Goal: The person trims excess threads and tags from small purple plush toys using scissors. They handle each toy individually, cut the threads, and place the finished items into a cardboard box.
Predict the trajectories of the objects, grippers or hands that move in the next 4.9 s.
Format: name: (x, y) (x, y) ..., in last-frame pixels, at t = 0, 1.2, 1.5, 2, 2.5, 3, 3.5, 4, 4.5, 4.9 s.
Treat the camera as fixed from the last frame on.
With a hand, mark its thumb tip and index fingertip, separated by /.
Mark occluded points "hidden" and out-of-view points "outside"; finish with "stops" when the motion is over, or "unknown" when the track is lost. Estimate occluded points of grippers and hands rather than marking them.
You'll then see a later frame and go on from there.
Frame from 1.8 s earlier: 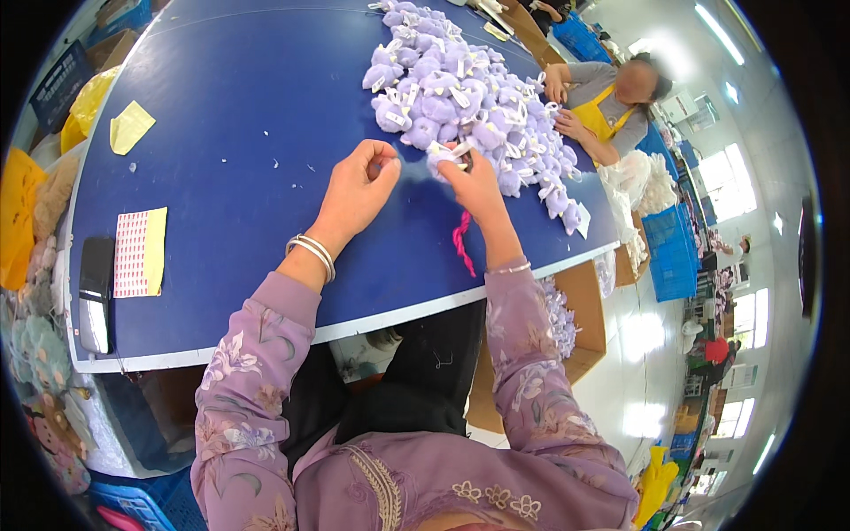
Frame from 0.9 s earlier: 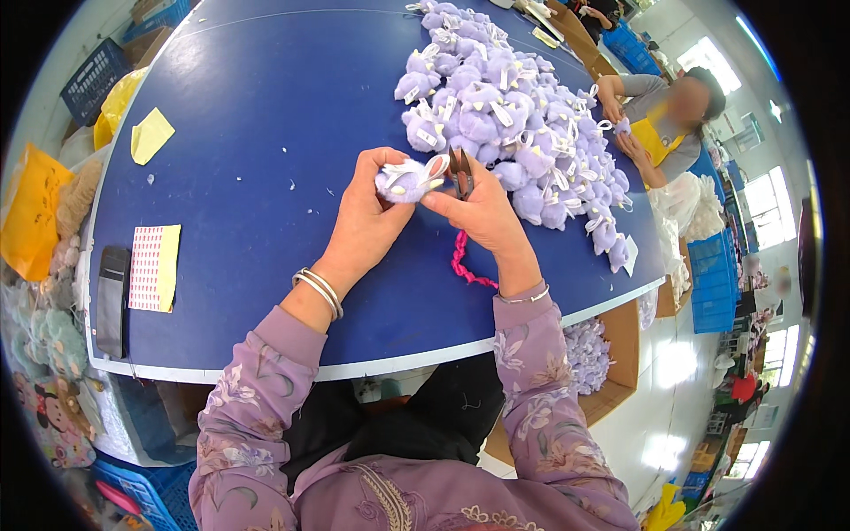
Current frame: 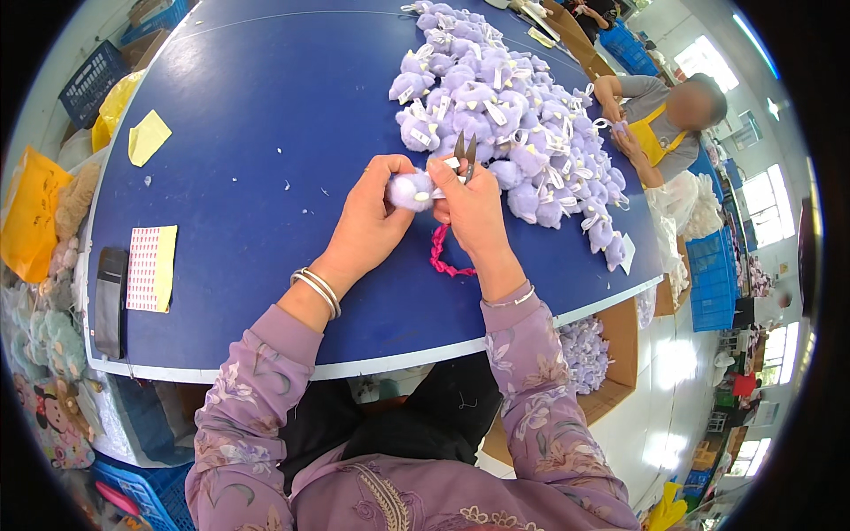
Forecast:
thread snips with pink cord: (465, 159) (468, 159) (482, 165) (479, 174) (476, 183) (473, 186) (469, 190) (494, 189) (468, 182) (446, 175)
small purple plush toy: (412, 190) (418, 187) (429, 180) (616, 385) hidden hidden hidden hidden hidden hidden
small purple plush toy: hidden hidden hidden (499, 171) (426, 192) (429, 192) (423, 190) (440, 176) (622, 339) hidden
small purple plush toy: (453, 151) (453, 151) (453, 151) (453, 151) (453, 151) (453, 151) (453, 151) (453, 151) (453, 150) (421, 171)
left hand: (409, 206)/(407, 175) (394, 163)/(403, 177) (389, 155)/(394, 173) (388, 159)/(401, 174) (427, 190)/(435, 171) (417, 178)/(428, 168) (415, 177)/(423, 168) (403, 164)/(417, 161) (401, 167)/(415, 170) (430, 199)/(424, 153)
right hand: (433, 164)/(432, 174) (440, 158)/(430, 170) (469, 162)/(461, 170) (499, 182)/(515, 157) (452, 186)/(440, 190) (443, 198)/(439, 185) (447, 194)/(444, 205) (492, 193)/(480, 206) (460, 160)/(472, 130) (417, 185)/(420, 153)

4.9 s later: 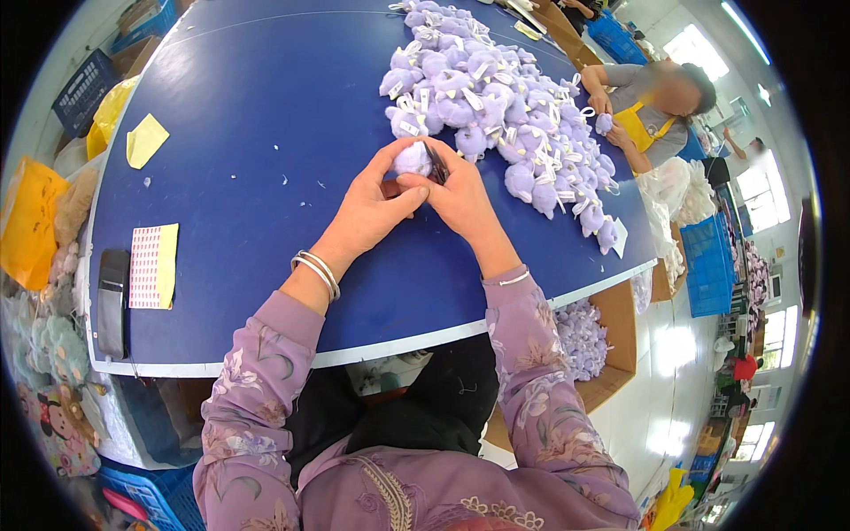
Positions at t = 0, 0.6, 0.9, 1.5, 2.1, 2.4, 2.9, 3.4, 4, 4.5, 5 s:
thread snips with pink cord: (437, 165) (460, 172) (474, 155) (442, 170) (442, 169) (452, 161) (452, 179) (464, 151) (467, 153) (460, 153) (454, 152)
small purple plush toy: hidden hidden hidden hidden hidden hidden hidden hidden hidden (509, 177) (428, 170)
left hand: (423, 187)/(415, 144) (418, 180)/(414, 154) (427, 186)/(422, 172) (424, 180)/(416, 168) (427, 185)/(420, 170) (426, 186)/(421, 172) (392, 152)/(415, 179) (414, 180)/(417, 152) (396, 156)/(409, 164) (393, 156)/(408, 164) (417, 180)/(417, 152)
right hand: (409, 175)/(412, 144) (430, 164)/(430, 160) (446, 155)/(444, 170) (437, 176)/(443, 182) (436, 177)/(443, 185) (448, 168)/(452, 181) (424, 182)/(426, 162) (449, 157)/(440, 159) (469, 155)/(458, 166) (507, 187)/(523, 170) (439, 164)/(429, 176)

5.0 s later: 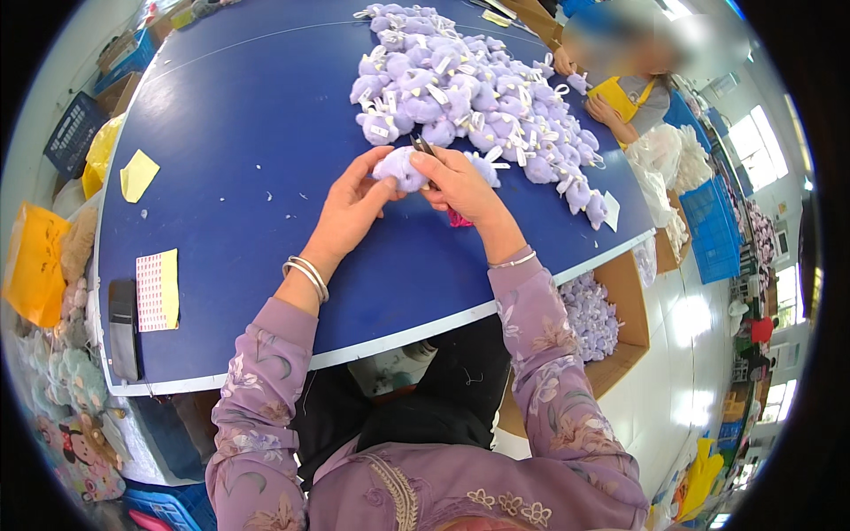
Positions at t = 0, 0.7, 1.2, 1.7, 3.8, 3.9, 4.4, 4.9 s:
thread snips with pink cord: (424, 149) (434, 159) (426, 173) (422, 176) (400, 178) (402, 176) (438, 156) (434, 159)
small purple plush toy: (401, 170) (381, 175) (378, 170) (378, 178) (377, 175) (381, 175) (399, 179) (391, 174)
left hand: (391, 181)/(389, 154) (388, 182)/(371, 140) (388, 185)/(381, 154) (381, 190)/(382, 160) (383, 190)/(381, 162) (384, 190)/(382, 162) (381, 171)/(399, 169) (366, 164)/(392, 166)

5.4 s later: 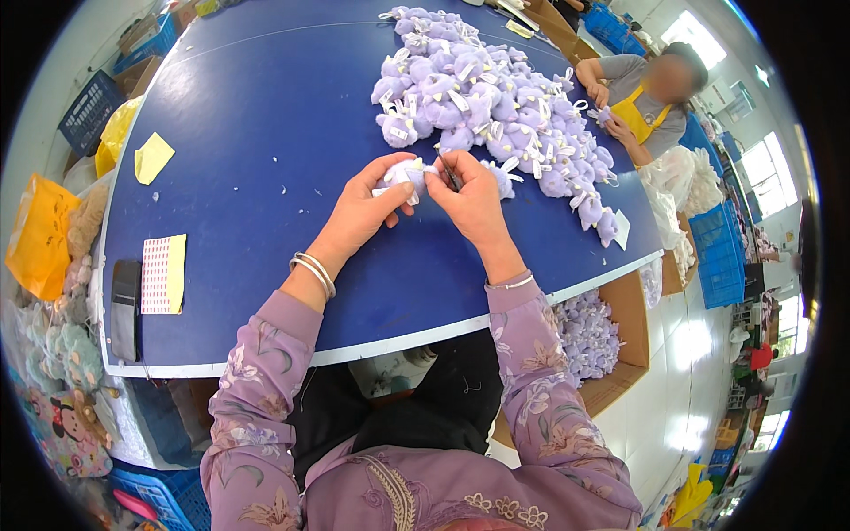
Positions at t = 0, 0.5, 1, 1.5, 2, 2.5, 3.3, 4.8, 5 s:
thread snips with pink cord: (450, 177) (439, 181) (427, 176) (415, 170) (433, 163) (432, 171) (429, 183) (424, 179) (460, 180)
small purple plush toy: (405, 179) (400, 182) (395, 189) (383, 191) (393, 186) (391, 171) (401, 174) (404, 175) (409, 176)
left hand: (409, 186)/(413, 160) (406, 190)/(405, 173) (407, 196)/(402, 176) (401, 194)/(394, 174) (400, 193)/(394, 171) (399, 175)/(391, 155) (400, 177)/(401, 163) (401, 180)/(409, 163) (404, 178)/(414, 163)
right hand: (428, 177)/(435, 173) (427, 182)/(430, 174) (420, 175)/(417, 177) (408, 174)/(407, 179) (418, 176)/(417, 185) (432, 171)/(429, 193) (417, 187)/(431, 189) (417, 183)/(426, 188) (452, 161)/(445, 173)

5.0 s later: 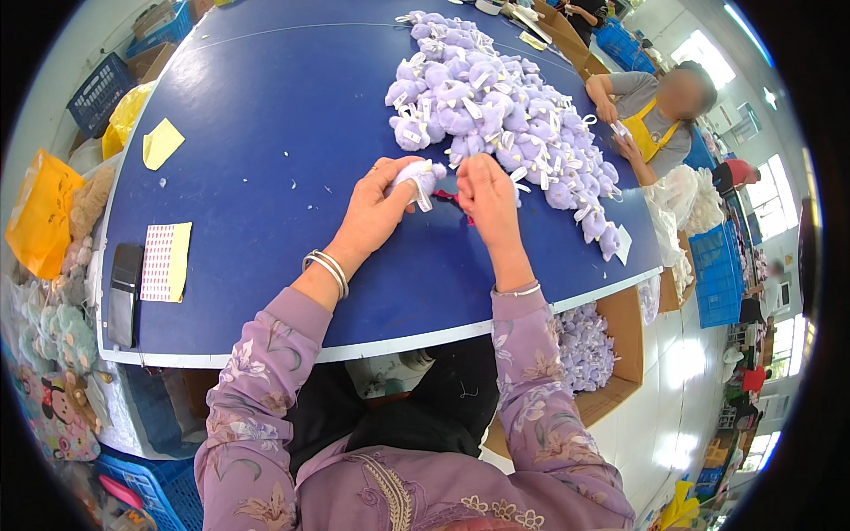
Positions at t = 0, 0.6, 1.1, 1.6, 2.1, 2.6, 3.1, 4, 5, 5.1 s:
thread snips with pink cord: (469, 186) (573, 199) (454, 177) (474, 174) (474, 180) (527, 161) (459, 151) hidden (498, 233) (501, 235)
small purple plush toy: (418, 179) (699, 258) hidden hidden hidden hidden hidden hidden hidden hidden
small purple plush toy: (502, 188) (502, 188) (441, 192) (429, 193) (428, 189) (690, 291) hidden hidden hidden hidden
pile of purple plush toys: (497, 110) (497, 110) (497, 110) (497, 110) (497, 110) (497, 110) (480, 112) (516, 134) (523, 132) (523, 132)
left hand: (414, 181)/(424, 166) (400, 166)/(417, 167) (432, 204)/(437, 173) (424, 191)/(425, 189) (412, 167)/(415, 199) (399, 154)/(406, 177) (421, 76)/(410, 64) (473, 185)/(469, 155) (457, 208)/(462, 198) (452, 201)/(456, 196)
right hand: (462, 166)/(454, 178) (569, 173)/(555, 163) (449, 186)/(441, 188) (463, 174)/(453, 186) (451, 188)/(450, 183) (532, 133)/(510, 136) (447, 147)/(436, 167) (562, 216)/(552, 214) (487, 225)/(469, 233) (489, 221)/(476, 226)

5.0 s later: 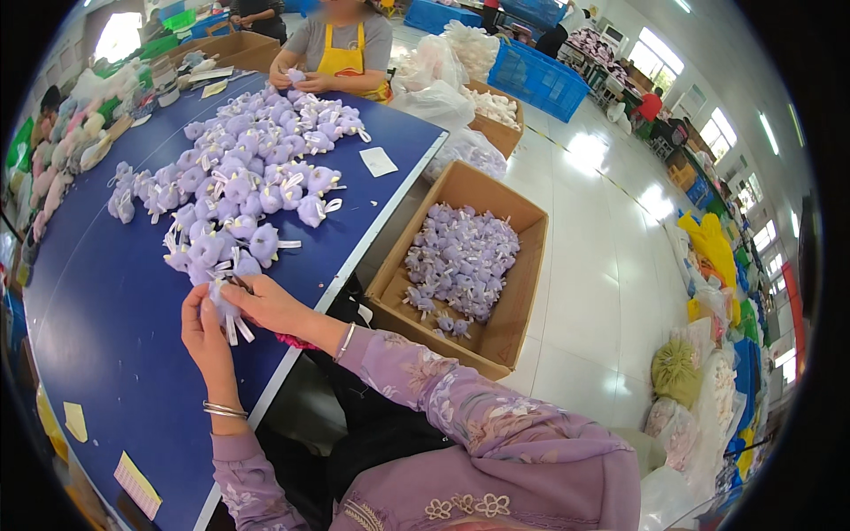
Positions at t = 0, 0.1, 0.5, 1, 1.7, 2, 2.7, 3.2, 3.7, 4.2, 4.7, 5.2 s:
thread snips with pink cord: (242, 284) (247, 281) (257, 273) (274, 268) (275, 268) (279, 266) (272, 277) (300, 233) (285, 248) (272, 261) (261, 273) (259, 273)
small purple plush toy: (224, 300) (222, 301) (233, 300) (243, 287) (248, 285) (253, 279) (250, 289) (461, 163) hidden hidden hidden hidden
left hand: (204, 300)/(206, 287) (200, 297)/(204, 289) (210, 293)/(213, 285) (207, 287)/(222, 304) (206, 287)/(239, 293) (218, 286)/(244, 296) (220, 292)/(222, 300) (179, 289)/(197, 287) (218, 286)/(221, 277) (222, 289)/(227, 277) (203, 297)/(201, 276) (198, 292)/(199, 274)
right hand: (225, 290)/(228, 304) (227, 284)/(228, 294) (237, 282)/(241, 292) (251, 278)/(252, 284) (256, 279)/(257, 282) (262, 272)/(263, 283) (258, 287)/(258, 293) (277, 243)/(272, 237) (257, 271)/(255, 256) (266, 263)/(264, 280) (244, 298)/(243, 268) (250, 287)/(250, 297)

